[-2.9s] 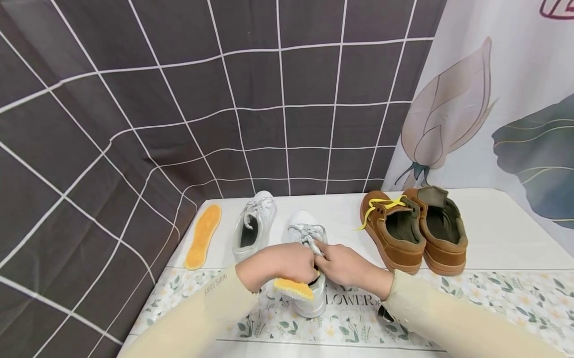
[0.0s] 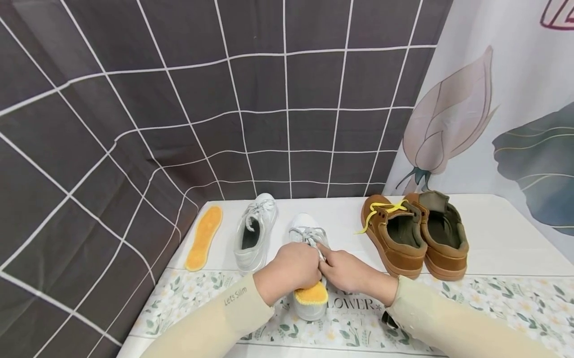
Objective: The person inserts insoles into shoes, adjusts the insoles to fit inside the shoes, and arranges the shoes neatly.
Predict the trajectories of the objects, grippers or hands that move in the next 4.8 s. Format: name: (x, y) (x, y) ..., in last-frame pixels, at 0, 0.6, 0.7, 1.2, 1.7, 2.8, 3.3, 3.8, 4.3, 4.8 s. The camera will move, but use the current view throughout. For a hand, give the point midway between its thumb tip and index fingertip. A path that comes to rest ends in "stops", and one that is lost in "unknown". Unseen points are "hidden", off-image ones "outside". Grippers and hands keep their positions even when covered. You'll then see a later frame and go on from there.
orange fleece insole: (311, 292) (313, 285) (314, 284) (318, 283) (320, 282) (317, 283) (317, 282) (317, 280) (314, 277) (311, 274)
left hand: (315, 273) (316, 272) (317, 270) (318, 272) (325, 292) (311, 293) unknown

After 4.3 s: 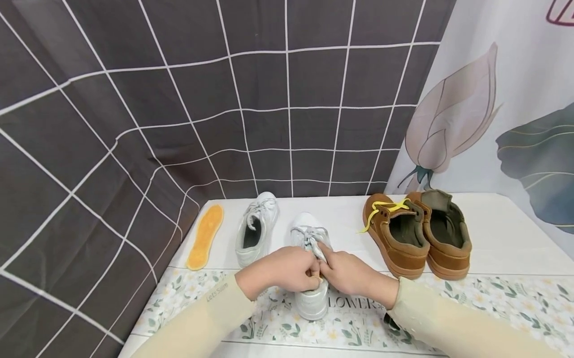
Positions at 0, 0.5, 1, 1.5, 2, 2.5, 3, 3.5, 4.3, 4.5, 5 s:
white sneaker: (310, 262) (310, 263) (310, 263) (309, 263) (309, 263) (309, 263) (309, 264) (309, 265) (306, 259) (302, 248) (294, 237)
orange fleece insole: (316, 276) (313, 273) (312, 270) (314, 270) (312, 272) (312, 271) (311, 270) (309, 275) (305, 265) (302, 256) (292, 242)
left hand: (314, 283) (333, 291) (333, 285) (321, 303) (316, 310) (319, 307) (323, 302) (298, 257) (297, 255) (295, 244) (281, 231)
right hand: (322, 251) (320, 252) (320, 252) (321, 252) (321, 252) (321, 252) (321, 252) (321, 255) (321, 246) (318, 236) (308, 225)

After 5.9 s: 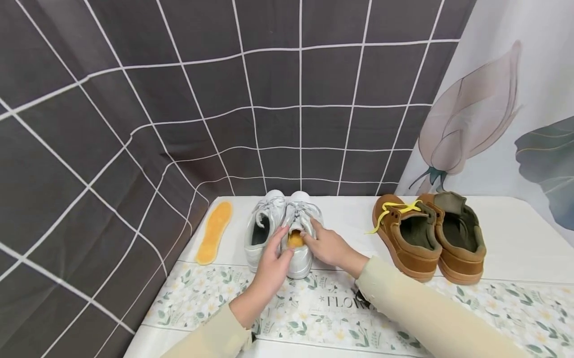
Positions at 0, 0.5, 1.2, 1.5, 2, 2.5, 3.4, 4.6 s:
white sneaker: (264, 230) (264, 230) (265, 229) (263, 228) (265, 228) (264, 228) (257, 219) (313, 228)
left hand: (293, 237) (260, 223) (242, 227) (247, 226) (251, 225) (252, 227) (246, 217) (302, 232)
right hand: (310, 225) (306, 222) (261, 251) (260, 254) (258, 259) (254, 258) (253, 254) (328, 292)

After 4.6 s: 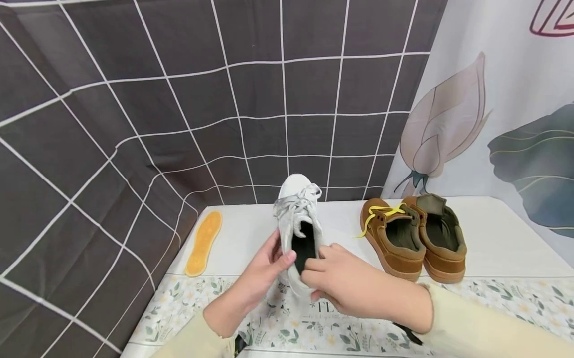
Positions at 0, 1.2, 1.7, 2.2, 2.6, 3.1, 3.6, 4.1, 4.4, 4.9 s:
white sneaker: (300, 235) (330, 276) stops
left hand: (290, 239) (323, 273) (324, 278) (323, 279) (323, 278) (323, 279) (323, 279) (315, 283) (284, 275) (221, 226)
right hand: (316, 297) (346, 330) (338, 271) (331, 266) (333, 258) (337, 260) (342, 253) stops

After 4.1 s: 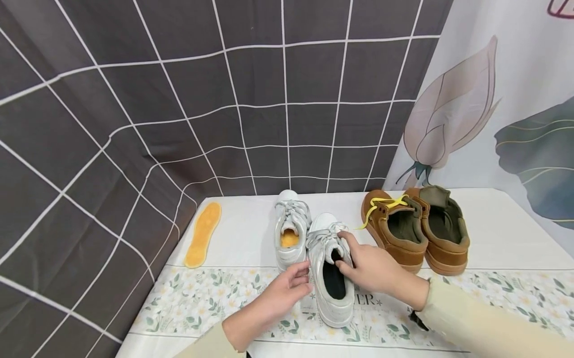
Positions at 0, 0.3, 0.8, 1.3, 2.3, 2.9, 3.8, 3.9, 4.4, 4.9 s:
orange fleece insole: (203, 235) (203, 235) (203, 235) (203, 235) (208, 236) (208, 238) (223, 251) (231, 254) (252, 278) (294, 310)
left hand: (315, 275) (284, 267) (220, 218) (207, 221) (211, 238) (212, 236) (229, 250) (233, 252) (258, 273) (305, 304)

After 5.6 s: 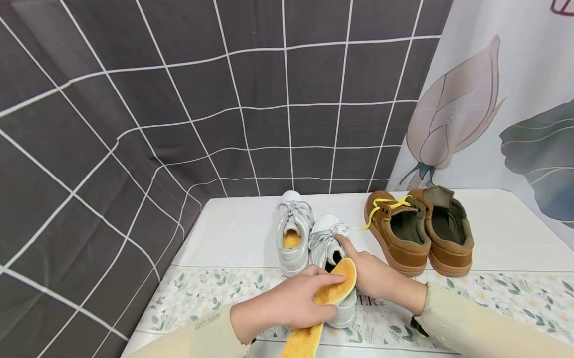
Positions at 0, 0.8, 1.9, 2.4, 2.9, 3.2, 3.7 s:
orange fleece insole: (321, 306) (310, 312) (336, 303) (330, 304) (331, 303) (331, 303) (338, 297)
left hand: (347, 296) (337, 299) (342, 279) (342, 282) (338, 284) (337, 285) (341, 273)

